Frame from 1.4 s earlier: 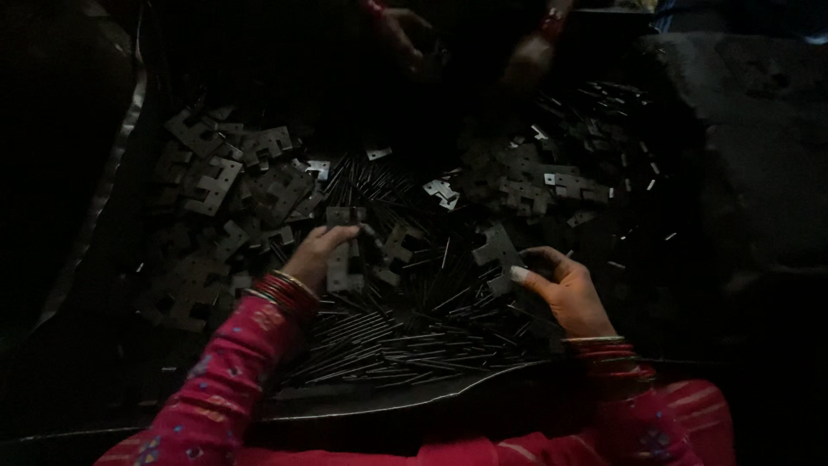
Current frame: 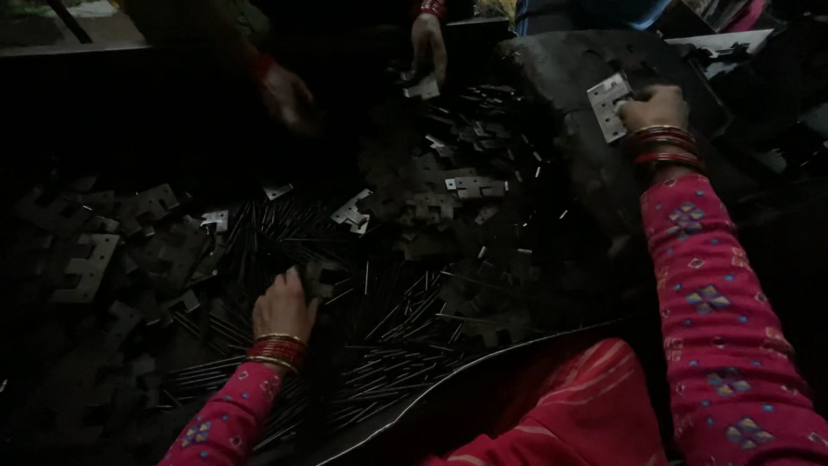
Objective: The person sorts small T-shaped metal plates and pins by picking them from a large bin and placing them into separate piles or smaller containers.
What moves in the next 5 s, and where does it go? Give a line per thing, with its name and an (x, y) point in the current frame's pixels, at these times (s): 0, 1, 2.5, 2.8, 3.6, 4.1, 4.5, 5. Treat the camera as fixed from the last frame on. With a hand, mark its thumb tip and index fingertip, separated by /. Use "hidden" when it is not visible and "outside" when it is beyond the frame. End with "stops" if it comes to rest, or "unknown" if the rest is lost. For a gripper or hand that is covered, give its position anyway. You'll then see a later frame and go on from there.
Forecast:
notched metal hinge plate: (626, 102) (618, 117) (618, 117) (618, 117) hidden hidden hidden hidden
notched metal hinge plate: hidden (142, 252) (141, 256) (262, 287) (311, 293) (331, 296) (526, 129) hidden
notched metal hinge plate: hidden hidden (401, 273) (380, 267) (332, 296) (348, 296) (544, 124) hidden
thin metal pin: hidden hidden (208, 259) (295, 270) (335, 263) hidden hidden hidden
left hand: (319, 298)/(292, 267) (165, 265)/(179, 251) (170, 236)/(184, 248) (259, 258)/(267, 277) (299, 266)/(330, 278) (314, 270)/(347, 274) (325, 285)/(332, 289) (341, 307)/(327, 295)
right hand: (616, 99)/(634, 92) (414, 245)/(424, 239) (405, 280)/(402, 266) (380, 271)/(378, 259) (333, 290)/(342, 279) (351, 309)/(350, 293) (543, 119)/(550, 111) (539, 204)/(557, 187)

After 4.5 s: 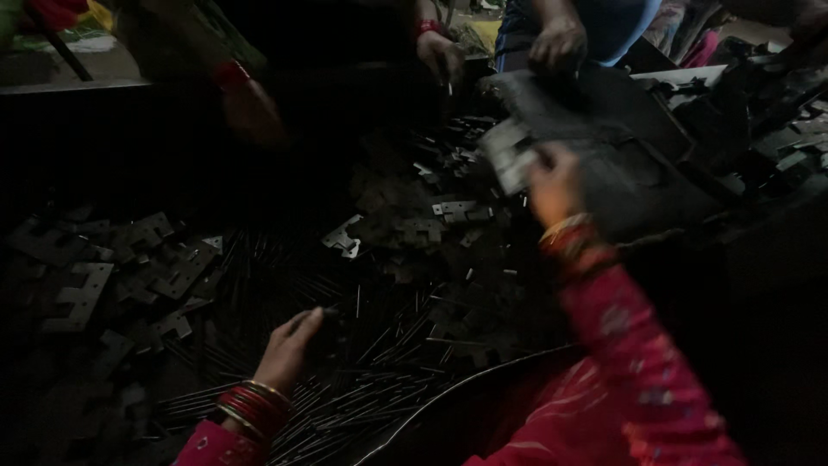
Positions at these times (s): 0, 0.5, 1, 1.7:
left hand: (317, 308)/(324, 313) (333, 330)/(318, 320) (336, 327)/(325, 316) (353, 326)/(349, 293)
right hand: (519, 149)/(526, 142) (520, 227)/(536, 211) (503, 320)/(500, 293) (400, 343)/(391, 295)

